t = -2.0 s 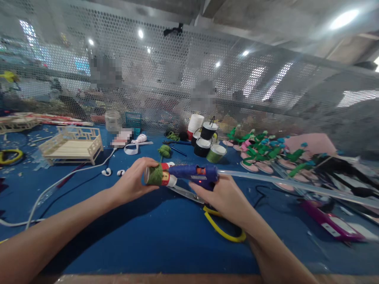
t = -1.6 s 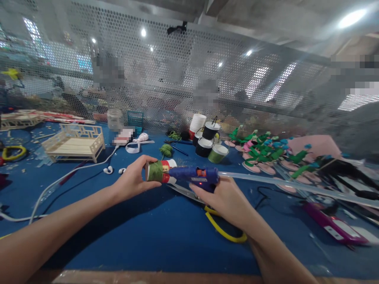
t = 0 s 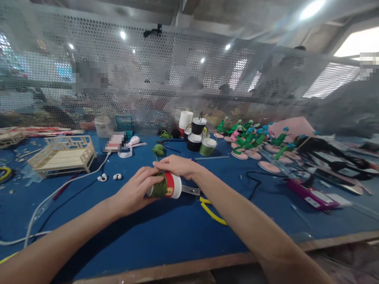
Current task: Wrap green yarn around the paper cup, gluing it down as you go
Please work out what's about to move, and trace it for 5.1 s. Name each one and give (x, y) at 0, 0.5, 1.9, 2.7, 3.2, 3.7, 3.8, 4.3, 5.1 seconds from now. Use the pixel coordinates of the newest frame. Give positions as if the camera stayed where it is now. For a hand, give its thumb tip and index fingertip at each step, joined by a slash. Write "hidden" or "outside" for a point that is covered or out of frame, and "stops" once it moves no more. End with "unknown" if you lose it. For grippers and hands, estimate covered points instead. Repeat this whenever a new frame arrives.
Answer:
red and white paper cup wrapped in green yarn: (165, 185) (167, 188) (172, 195) (160, 177) (162, 181) stops
left hand: (157, 193)/(164, 180) (163, 199)/(162, 177) (164, 203)/(171, 192) (159, 190)/(155, 168) (163, 200)/(162, 170) (163, 196)/(160, 168) (162, 195)/(160, 169) (162, 196)/(159, 173) (161, 193)/(159, 171)
right hand: (150, 162)/(158, 174) (171, 147)/(175, 156) (158, 168)/(168, 175) (157, 180)/(159, 157) (160, 179)/(159, 159) (159, 186)/(158, 160) (159, 186)/(158, 161) (161, 183)/(160, 162) (160, 183)/(157, 168)

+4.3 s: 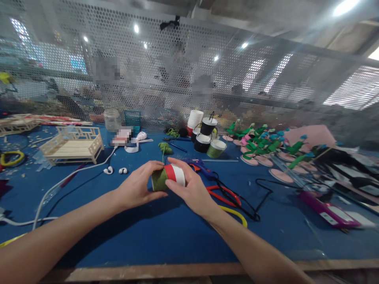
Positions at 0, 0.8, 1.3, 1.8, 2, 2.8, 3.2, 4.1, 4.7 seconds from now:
blue hot glue gun: (202, 166) (202, 166) (202, 166) (200, 153) (205, 150) (196, 167) (197, 169) (198, 165) (199, 166)
left hand: (167, 194)/(166, 170) (166, 190)/(166, 168) (160, 185)/(166, 169) (161, 184)/(166, 172) (160, 184)/(165, 172) (160, 184)/(160, 163) (161, 184)/(160, 163) (159, 182)/(164, 171) (159, 180)/(165, 172)
right hand: (167, 181)/(167, 160) (167, 180)/(164, 165) (206, 149)/(202, 153) (202, 164)/(201, 158) (200, 160)/(202, 163) (194, 175)/(196, 180) (195, 179)/(203, 188) (196, 174)/(197, 178) (196, 175)/(206, 185)

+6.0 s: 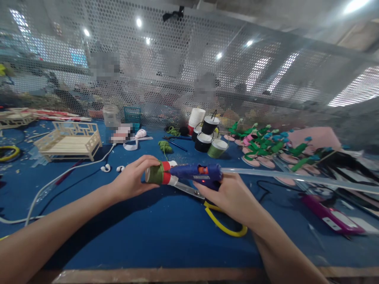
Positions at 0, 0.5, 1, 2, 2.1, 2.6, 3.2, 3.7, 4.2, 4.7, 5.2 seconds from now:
red and white paper cup wrapped in green yarn: (161, 174) (161, 171) (162, 175) (163, 175) (164, 175) (167, 178) (169, 182) (171, 190) (173, 190) (175, 189) (172, 184)
blue hot glue gun: (198, 172) (197, 174) (200, 169) (201, 152) (200, 153) (193, 159) hidden hidden (209, 165) stops
left hand: (158, 182)/(161, 166) (158, 182)/(158, 163) (158, 182)/(162, 169) (157, 182)/(161, 170) (157, 182)/(162, 171) (157, 183)/(164, 174) (159, 189)/(167, 176) (165, 202)/(169, 178) (164, 201)/(170, 181) (156, 189)/(170, 187) (167, 197)/(165, 168)
right hand: (196, 180)/(206, 190) (195, 183)/(204, 194) (197, 179)/(204, 186) (197, 160)/(202, 165) (197, 157)/(201, 166) (184, 154)/(187, 169) (169, 156)/(174, 161) (173, 151)/(179, 158) (170, 156)/(176, 163) (166, 165)/(172, 171) (168, 162)/(176, 169)

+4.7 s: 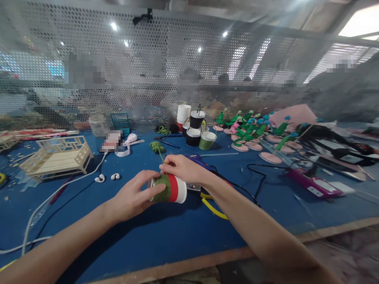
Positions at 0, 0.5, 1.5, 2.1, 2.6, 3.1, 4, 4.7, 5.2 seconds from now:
red and white paper cup wrapped in green yarn: (169, 189) (166, 184) (166, 186) (165, 185) (157, 177) (155, 175) (154, 173) stops
blue hot glue gun: (197, 160) (197, 160) (197, 160) (191, 160) (188, 160) (191, 151) (192, 171) (190, 174) (191, 178)
left hand: (152, 192)/(164, 188) (163, 197)/(157, 170) (160, 196)/(161, 176) (158, 194)/(164, 176) (150, 188)/(155, 170) (148, 187)/(154, 168) (148, 182)/(153, 165) (150, 183)/(155, 166) (151, 181)/(152, 163)
right hand: (159, 167)/(165, 172) (160, 163)/(169, 169) (156, 167)/(163, 170) (175, 143)/(177, 150) (198, 167)/(195, 166) (186, 159)/(189, 167) (195, 177)/(181, 181) (184, 180)/(188, 182) (185, 182)/(191, 187)

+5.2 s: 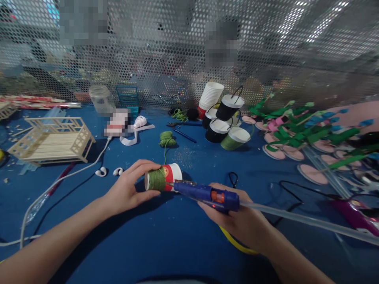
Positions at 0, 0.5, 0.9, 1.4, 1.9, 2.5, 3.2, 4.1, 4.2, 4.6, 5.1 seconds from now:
red and white paper cup wrapped in green yarn: (163, 178) (165, 181) (167, 183) (165, 181) (165, 181) (163, 180) (163, 179) (165, 182) stops
blue hot glue gun: (210, 196) (212, 192) (213, 189) (213, 191) (213, 192) (212, 198) (212, 197) (213, 193) (213, 193) (211, 188) (215, 173)
left hand: (159, 190)/(161, 168) (157, 191)/(166, 175) (157, 191)/(169, 183) (155, 190)/(166, 178) (157, 192)/(164, 175) (159, 192)/(161, 170) (159, 191)/(161, 169) (158, 193)/(164, 175) (158, 193)/(165, 176) (157, 195)/(168, 184) (157, 192)/(167, 182)
right hand: (203, 201)/(209, 209) (204, 198)/(206, 201) (205, 197)/(204, 198) (204, 198)/(209, 203) (203, 198)/(210, 202) (203, 203)/(212, 212) (203, 202)/(211, 210) (204, 199)/(206, 204) (205, 199)/(205, 203) (213, 201)/(194, 203) (204, 184)/(207, 185)

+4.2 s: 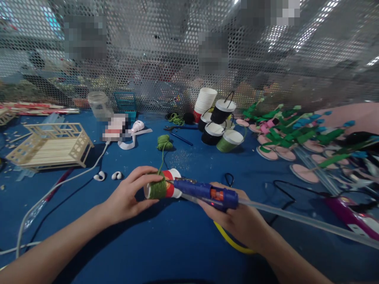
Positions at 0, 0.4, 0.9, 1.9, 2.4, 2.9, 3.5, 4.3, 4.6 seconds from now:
red and white paper cup wrapped in green yarn: (163, 185) (165, 188) (165, 187) (171, 200) (176, 208) (180, 211) (181, 214) (175, 203) (177, 206)
blue hot glue gun: (209, 193) (208, 190) (210, 174) (224, 181) stops
left hand: (156, 196)/(163, 179) (156, 198)/(166, 186) (155, 195)/(165, 184) (160, 205)/(172, 199) (169, 218)/(173, 194) (167, 220)/(178, 206) (166, 219)/(182, 217) (169, 212)/(169, 190) (168, 216)/(172, 196)
right hand: (201, 200)/(202, 204) (210, 202)/(192, 204) (201, 185)/(203, 187) (159, 175)/(162, 177) (180, 161)/(183, 167) (173, 170)/(178, 177) (170, 176)/(177, 184) (169, 175)/(178, 183) (169, 178)/(176, 182)

